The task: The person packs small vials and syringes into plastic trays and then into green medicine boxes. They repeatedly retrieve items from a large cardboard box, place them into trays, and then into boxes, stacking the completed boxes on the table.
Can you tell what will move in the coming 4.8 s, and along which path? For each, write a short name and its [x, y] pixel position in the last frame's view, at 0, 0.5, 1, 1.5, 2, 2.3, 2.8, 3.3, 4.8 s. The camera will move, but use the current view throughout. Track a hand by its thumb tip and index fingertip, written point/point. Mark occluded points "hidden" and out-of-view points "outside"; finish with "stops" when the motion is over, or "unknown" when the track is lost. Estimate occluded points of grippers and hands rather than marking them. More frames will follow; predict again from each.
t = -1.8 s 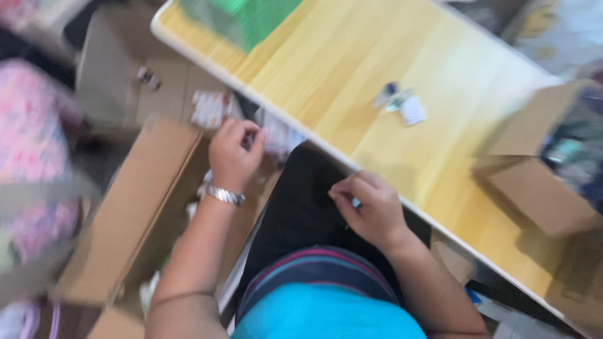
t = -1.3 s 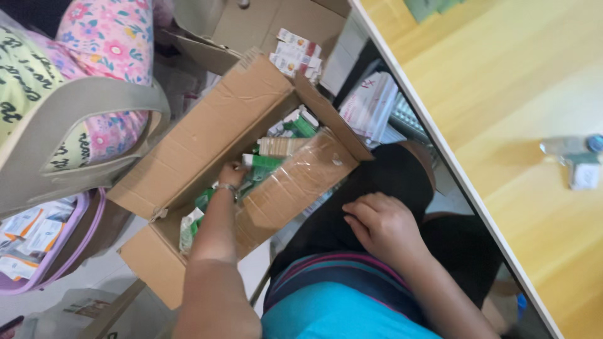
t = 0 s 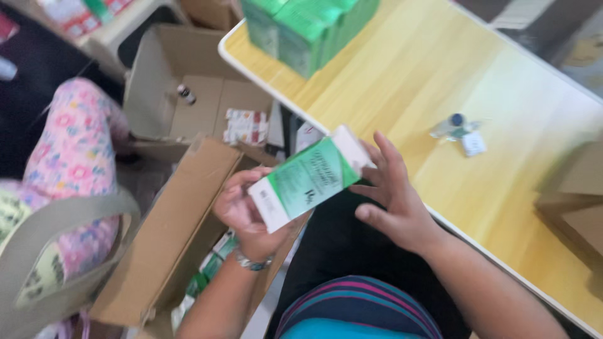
green and white medicine box: [309, 178] [460, 125] [512, 98] [549, 121] [543, 108] [552, 135] [551, 130] [526, 134] [422, 141]
left hand: [302, 214]/[238, 189] [410, 174]/[366, 120] [467, 152]/[424, 121] [523, 170]/[530, 139] [478, 136]/[495, 89] [476, 158]/[508, 119] [482, 145]/[513, 127] [468, 149]/[499, 138] [389, 175]/[385, 136]
right hand: [360, 211]/[380, 136] [454, 133]/[512, 64] [505, 103]/[522, 85] [502, 104]/[513, 67] [526, 123]/[507, 86] [502, 139]/[524, 81] [509, 145]/[521, 86] [502, 142]/[499, 99] [474, 133]/[463, 120]

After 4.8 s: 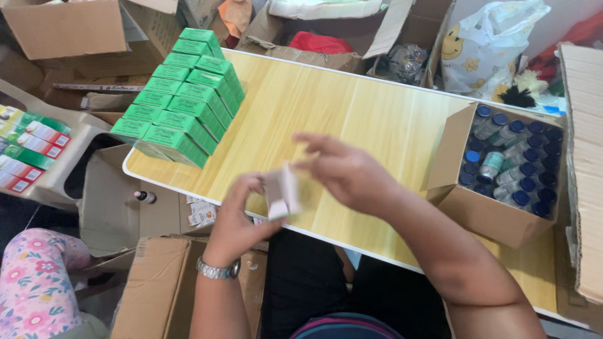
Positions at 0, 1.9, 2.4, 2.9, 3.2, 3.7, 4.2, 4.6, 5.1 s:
green and white medicine box: [280, 193] hidden hidden [252, 173] stops
right hand: [316, 173]/[299, 169] outside outside/[595, 198] outside outside outside [348, 326]/[341, 310] [300, 320]/[292, 306] [283, 295]/[278, 284]

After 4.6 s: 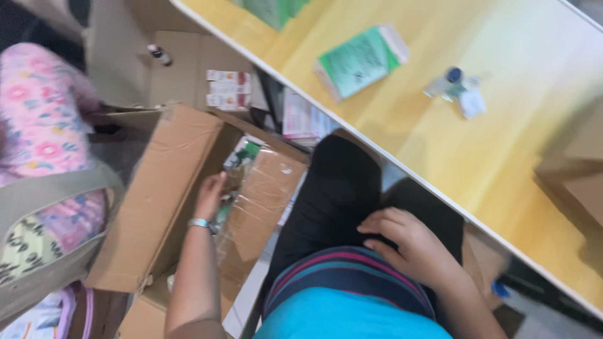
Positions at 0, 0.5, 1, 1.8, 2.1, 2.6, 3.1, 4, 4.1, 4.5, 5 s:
tall stack of plastic trays: hidden [255, 160] hidden hidden hidden hidden [249, 171] [230, 165] [218, 174] [253, 183] [254, 189]
left hand: [222, 175]/[224, 179] [241, 156]/[237, 150] [259, 155]/[246, 138] [253, 158]/[251, 155] [241, 148]/[234, 145] [236, 135]/[228, 129] [250, 181]/[237, 175] [243, 184]/[222, 171] [235, 187]/[213, 173] [243, 208]/[237, 172] [250, 214]/[248, 180]
right hand: [370, 249]/[365, 233] [348, 218]/[345, 205] [340, 217]/[336, 204] [362, 212]/[359, 203] [389, 211]/[395, 209] [375, 226]/[378, 217] [343, 219]/[341, 208] [340, 222]/[337, 211] [338, 221]/[336, 211] [304, 198]/[299, 143] [283, 195]/[273, 138]

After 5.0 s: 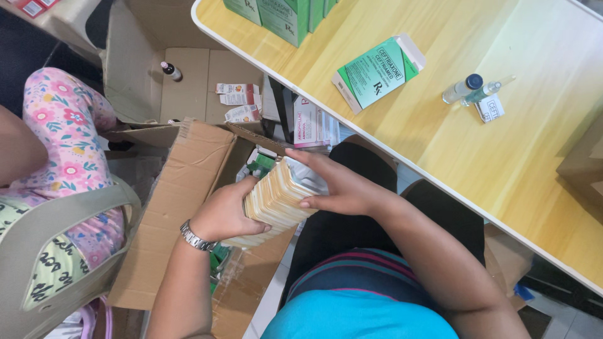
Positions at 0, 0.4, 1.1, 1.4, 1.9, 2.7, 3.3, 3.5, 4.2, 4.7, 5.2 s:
tall stack of plastic trays: [271, 202] [275, 204] [287, 225] [284, 226] [228, 190] [250, 198] stops
short stack of plastic trays: hidden hidden hidden hidden [372, 208] [358, 200] [364, 191] [366, 198] [372, 197] stops
left hand: [268, 228]/[263, 193] [278, 226]/[271, 172] [313, 227]/[304, 181] [309, 228]/[301, 183] [238, 177]/[218, 149] [352, 226]/[335, 168] [370, 207]/[352, 166] [370, 206]/[356, 173] [378, 221]/[365, 176] [378, 221]/[364, 169] [382, 226]/[377, 171]
right hand: [302, 207]/[289, 150] [306, 205]/[295, 155] [326, 232]/[310, 195] [332, 236]/[327, 196] [365, 229]/[380, 191] [362, 213]/[377, 191] [391, 227]/[389, 220] [392, 229]/[388, 222] [387, 233]/[392, 224] [388, 232]/[394, 223] [381, 231]/[386, 223]

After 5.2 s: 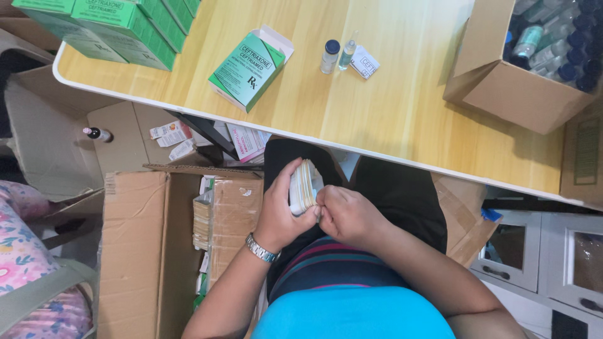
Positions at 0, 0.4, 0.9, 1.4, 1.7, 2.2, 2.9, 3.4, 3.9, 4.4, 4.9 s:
small glass ampoule: [348, 54] [348, 54] [348, 54] [348, 54] [348, 54] [348, 54] [348, 54] [348, 54] [348, 54] [383, 97] [373, 128]
short stack of plastic trays: [303, 187] [288, 185] [176, 229] [196, 225] hidden hidden hidden hidden hidden hidden hidden
single white plastic tray: hidden [322, 204] [377, 122] [363, 112] [363, 112] [369, 117] stops
left hand: [318, 207]/[297, 158] [285, 209]/[269, 156] [159, 243]/[167, 214] [186, 227]/[190, 224] [191, 215]/[168, 223] [366, 175]/[374, 132] [363, 162]/[371, 135] [362, 162]/[372, 135] [358, 166]/[362, 131] [358, 169]/[364, 131] [357, 167]/[352, 127]
right hand: [323, 212]/[323, 203] [355, 209]/[356, 203] [363, 153]/[376, 147] [378, 131]/[394, 119] [394, 110]/[400, 91] [372, 100]/[363, 85] [372, 91]/[370, 82] [368, 92]/[368, 86] [356, 68]/[365, 35] [380, 81]/[384, 69] [364, 116]/[361, 87]

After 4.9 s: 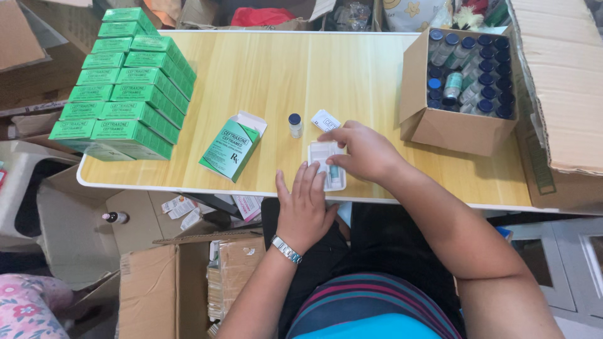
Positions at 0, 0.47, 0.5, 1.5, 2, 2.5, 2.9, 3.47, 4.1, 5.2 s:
glass vial with dark blue cap: [295, 124] [295, 124] [295, 124] [318, 169] [316, 171] [316, 171] [316, 171] [319, 166] [300, 99] [294, 125]
small glass ampoule: [334, 172] [335, 169] [335, 169] [335, 169] [335, 169] [335, 171] [335, 172] [335, 174] [306, 116] [298, 141]
folded white leaflet: [325, 121] [325, 121] [325, 121] [325, 121] [335, 111] [326, 166] [324, 163] [330, 156] [316, 102] [308, 125]
green and white medicine box: [232, 147] [232, 147] [232, 147] [232, 147] [232, 147] [232, 147] [232, 147] [232, 147] [267, 137] [260, 144]
single white plastic tray: [327, 166] [327, 166] [327, 166] [327, 166] [327, 166] [327, 166] [324, 162] [330, 161] [313, 104] [306, 128]
left hand: [337, 205]/[321, 173] [335, 207]/[320, 181] [335, 208]/[320, 183] [330, 210]/[323, 187] [330, 213]/[323, 189] [330, 214]/[323, 187] [331, 214]/[320, 180] [292, 176]/[267, 152] [277, 151]/[267, 108] [277, 148]/[277, 107]
right hand: [330, 162]/[323, 139] [305, 134]/[293, 107] [302, 133]/[290, 108] [316, 160]/[319, 142] [327, 117]/[337, 102] [318, 164]/[326, 148] [325, 171]/[320, 130] [327, 162]/[325, 139] [316, 99]/[307, 83] [302, 125]/[305, 107]

